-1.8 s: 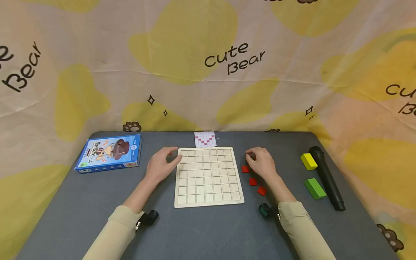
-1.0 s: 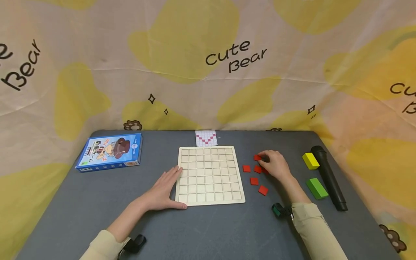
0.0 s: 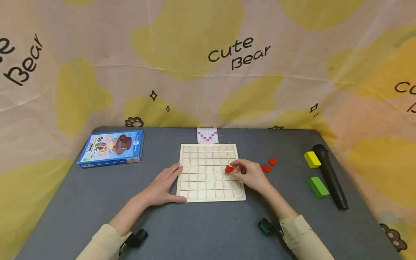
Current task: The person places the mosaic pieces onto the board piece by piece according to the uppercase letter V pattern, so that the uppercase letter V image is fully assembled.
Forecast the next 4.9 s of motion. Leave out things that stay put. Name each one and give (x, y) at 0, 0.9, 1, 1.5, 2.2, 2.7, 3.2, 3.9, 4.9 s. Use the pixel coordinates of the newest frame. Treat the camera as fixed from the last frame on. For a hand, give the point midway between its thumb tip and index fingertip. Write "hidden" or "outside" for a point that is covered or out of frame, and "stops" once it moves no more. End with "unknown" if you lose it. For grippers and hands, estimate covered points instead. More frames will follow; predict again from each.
red square mosaic tile: (229, 169) (210, 184) stops
red square mosaic tile: (248, 166) (248, 166) (248, 166) (248, 167) (239, 165) (214, 171) (202, 176) stops
right hand: (228, 170) (211, 187) (213, 184) (246, 168) (238, 166) (213, 172) (201, 177) (222, 172) (252, 179)

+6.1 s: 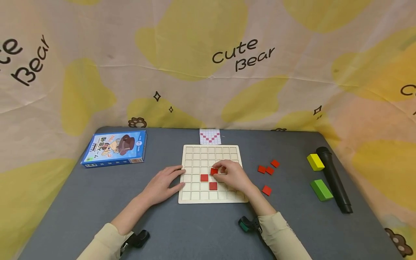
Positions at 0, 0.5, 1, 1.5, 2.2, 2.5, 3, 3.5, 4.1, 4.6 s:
red square mosaic tile: (214, 171) (198, 169) stops
red square mosaic tile: (261, 169) (261, 169) (261, 169) (261, 169) (261, 169) (262, 169) (262, 169) (251, 166) (223, 162) (200, 163)
right hand: (211, 172) (194, 170) (193, 170) (214, 167) (252, 167) (259, 169) (261, 170) (249, 167) (222, 164) (198, 163)

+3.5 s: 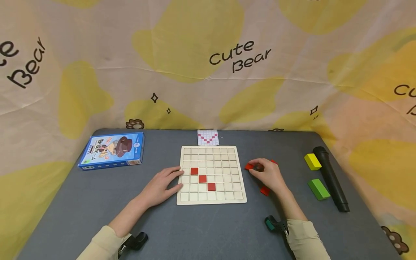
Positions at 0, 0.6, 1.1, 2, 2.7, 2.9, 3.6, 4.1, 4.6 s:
red square mosaic tile: (249, 167) (221, 163) (198, 164) (186, 164) stops
red square mosaic tile: (268, 171) (268, 171) (268, 171) (268, 171) (268, 171) (268, 171) (268, 171) (268, 169) (257, 169)
right hand: (247, 168) (220, 164) (196, 164) (185, 164) (220, 161) (232, 163) (262, 169) (264, 171) (254, 170)

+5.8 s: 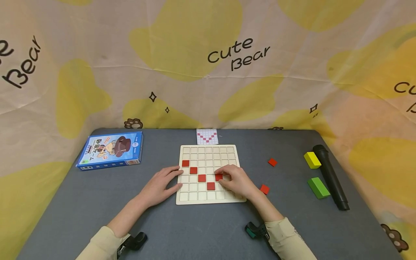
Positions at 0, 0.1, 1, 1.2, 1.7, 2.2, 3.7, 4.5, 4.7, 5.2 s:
red square mosaic tile: (265, 189) (265, 189) (265, 189) (264, 188) (265, 184) (260, 181) (226, 169) stops
right hand: (215, 177) (216, 177) (251, 184) (257, 187) (261, 186) (255, 182) (222, 168) (251, 160) (260, 160) (270, 161)

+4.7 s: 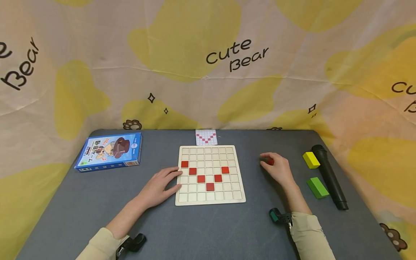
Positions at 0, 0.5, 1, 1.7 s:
red square mosaic tile: (270, 162) (271, 162) (269, 162) (248, 161)
right hand: (259, 160) (269, 162) (267, 161) (246, 161)

